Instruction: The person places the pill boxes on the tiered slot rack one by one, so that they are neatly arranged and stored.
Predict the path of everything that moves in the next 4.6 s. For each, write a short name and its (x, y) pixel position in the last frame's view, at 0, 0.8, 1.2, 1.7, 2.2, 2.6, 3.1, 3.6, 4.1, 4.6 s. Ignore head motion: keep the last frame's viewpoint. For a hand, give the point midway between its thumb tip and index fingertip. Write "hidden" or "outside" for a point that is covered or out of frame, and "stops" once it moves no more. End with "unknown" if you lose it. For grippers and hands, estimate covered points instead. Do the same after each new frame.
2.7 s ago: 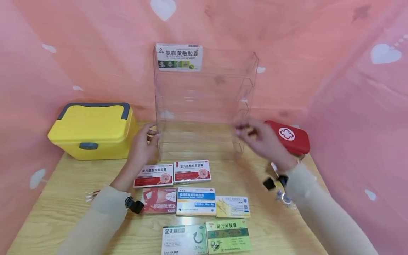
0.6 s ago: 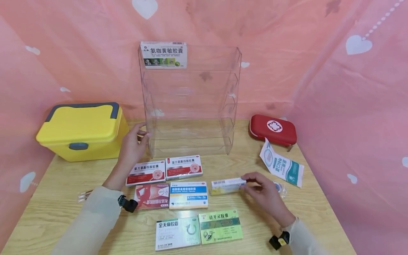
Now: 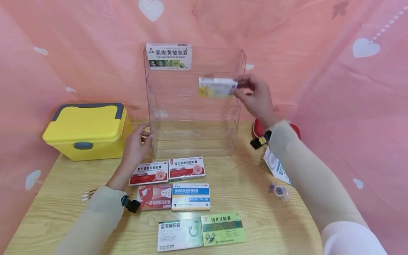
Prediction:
yellow and white pill box: (218, 87) (221, 43) (221, 56) (222, 57) stops
lime green pill box: (222, 229) (222, 229) (222, 229) (222, 229) (222, 229) (222, 229) (222, 229) (225, 228) (222, 221) (224, 226)
right hand: (239, 86) (243, 39) (241, 48) (242, 51) (249, 58) (248, 158) (240, 217) (242, 218) (243, 215) (248, 223)

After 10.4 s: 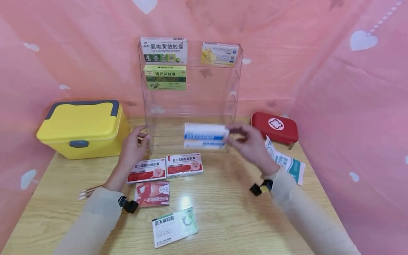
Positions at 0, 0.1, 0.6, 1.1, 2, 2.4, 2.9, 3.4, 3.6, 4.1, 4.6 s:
blue and white pill box: (206, 136) (211, 116) (217, 62) (216, 67) (215, 76) stops
right hand: (232, 134) (237, 115) (242, 58) (240, 62) (238, 68) (240, 71) (221, 128) (205, 159) (204, 161) (204, 163) (207, 158)

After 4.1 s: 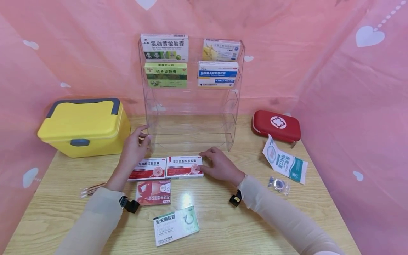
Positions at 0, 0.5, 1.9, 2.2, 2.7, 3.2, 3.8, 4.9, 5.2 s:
red and white pill box: (185, 166) (188, 160) (169, 88) (167, 98) stops
white and mint pill box with ring logo: (176, 226) (176, 226) (176, 226) (176, 226) (176, 226) (176, 226) (176, 226) (178, 217) (178, 224)
right hand: (205, 163) (208, 157) (193, 85) (190, 92) (190, 93) (204, 146) (200, 208) (199, 208) (202, 217)

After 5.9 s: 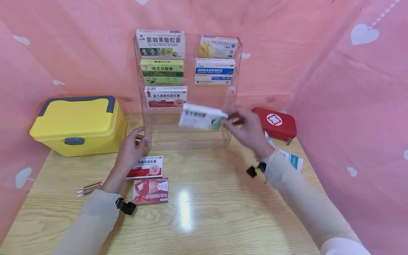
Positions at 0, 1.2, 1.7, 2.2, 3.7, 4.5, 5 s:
white and mint pill box with ring logo: (203, 118) (210, 96) (213, 96) stops
red pill box: (150, 191) (150, 191) (150, 191) (150, 191) (157, 183) (162, 158) (165, 111)
left hand: (154, 132) (154, 132) (153, 133) (152, 122) stops
right hand: (230, 119) (231, 92) (231, 96) (194, 159) (177, 178) (182, 155) (182, 109)

